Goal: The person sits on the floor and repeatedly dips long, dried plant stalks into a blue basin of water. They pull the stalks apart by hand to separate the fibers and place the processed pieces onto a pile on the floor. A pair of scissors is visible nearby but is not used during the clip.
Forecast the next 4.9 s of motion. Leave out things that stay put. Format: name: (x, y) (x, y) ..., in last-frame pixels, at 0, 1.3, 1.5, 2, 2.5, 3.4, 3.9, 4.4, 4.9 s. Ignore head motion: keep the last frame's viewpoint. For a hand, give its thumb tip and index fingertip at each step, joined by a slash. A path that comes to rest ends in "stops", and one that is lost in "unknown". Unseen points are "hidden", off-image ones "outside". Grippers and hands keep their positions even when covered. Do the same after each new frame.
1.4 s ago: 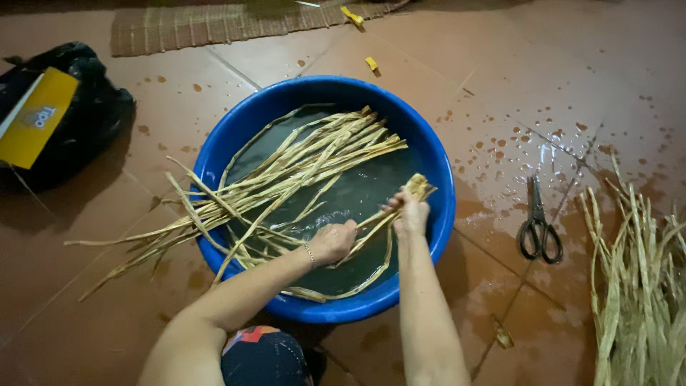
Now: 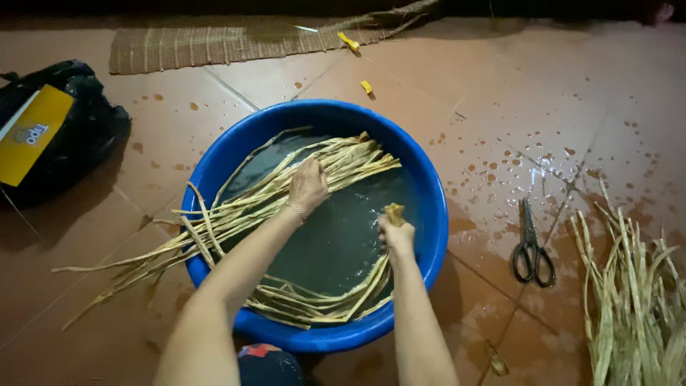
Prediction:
bundle of dried plant stalks: (377, 270) (368, 254) (372, 241) (372, 243) (368, 249) (369, 254) (366, 246) (369, 246) (371, 253)
dried plant stalk: hidden hidden hidden hidden hidden (362, 209) (360, 229) (366, 222) hidden
left hand: (322, 175)/(321, 173) (372, 234)/(368, 239) (361, 256)/(363, 256) (317, 261)/(315, 275) (283, 268)/(290, 267) (341, 232)/(344, 233) (354, 238)/(357, 239) (365, 228)/(365, 233) (376, 245)/(376, 245)
right hand: (379, 218)/(380, 221) (382, 211)/(380, 214) (390, 211)/(388, 213) (405, 209)/(401, 212) (404, 205)/(403, 210) (392, 214)/(390, 212) (376, 212)/(373, 208) (382, 207)/(385, 202) (391, 205)/(390, 208)

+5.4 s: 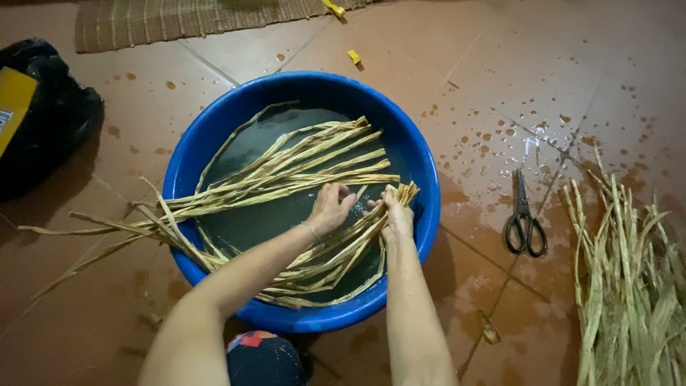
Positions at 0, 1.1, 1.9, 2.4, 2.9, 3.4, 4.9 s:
bundle of dried plant stalks: (364, 228) (363, 233) (400, 215) (427, 209) (395, 219) (348, 231) (364, 228)
left hand: (356, 198)/(350, 197) (372, 212)/(367, 215) (328, 231)/(321, 232) (268, 225)/(265, 225) (324, 249)/(342, 211) (281, 227)/(282, 216) (337, 199)/(338, 203)
right hand: (386, 191)/(385, 192) (377, 188)/(375, 189) (472, 169)/(473, 172) (523, 168)/(531, 167) (463, 175)/(462, 182) (387, 200)/(391, 196) (406, 182)/(403, 184)

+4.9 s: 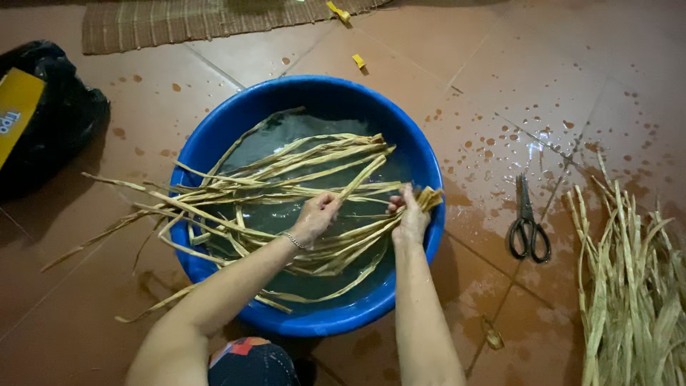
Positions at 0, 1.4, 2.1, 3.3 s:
bundle of dried plant stalks: (367, 233) (369, 234) (362, 247) (369, 250)
dried plant stalk: (352, 187) (373, 222) (351, 248) hidden
left hand: (340, 203)/(341, 207) (376, 225)/(369, 236) (312, 273)/(309, 271) (348, 202)/(347, 205)
right hand: (409, 187)/(407, 189) (393, 195)/(391, 193) (399, 191)/(399, 199) (391, 199)/(397, 202)

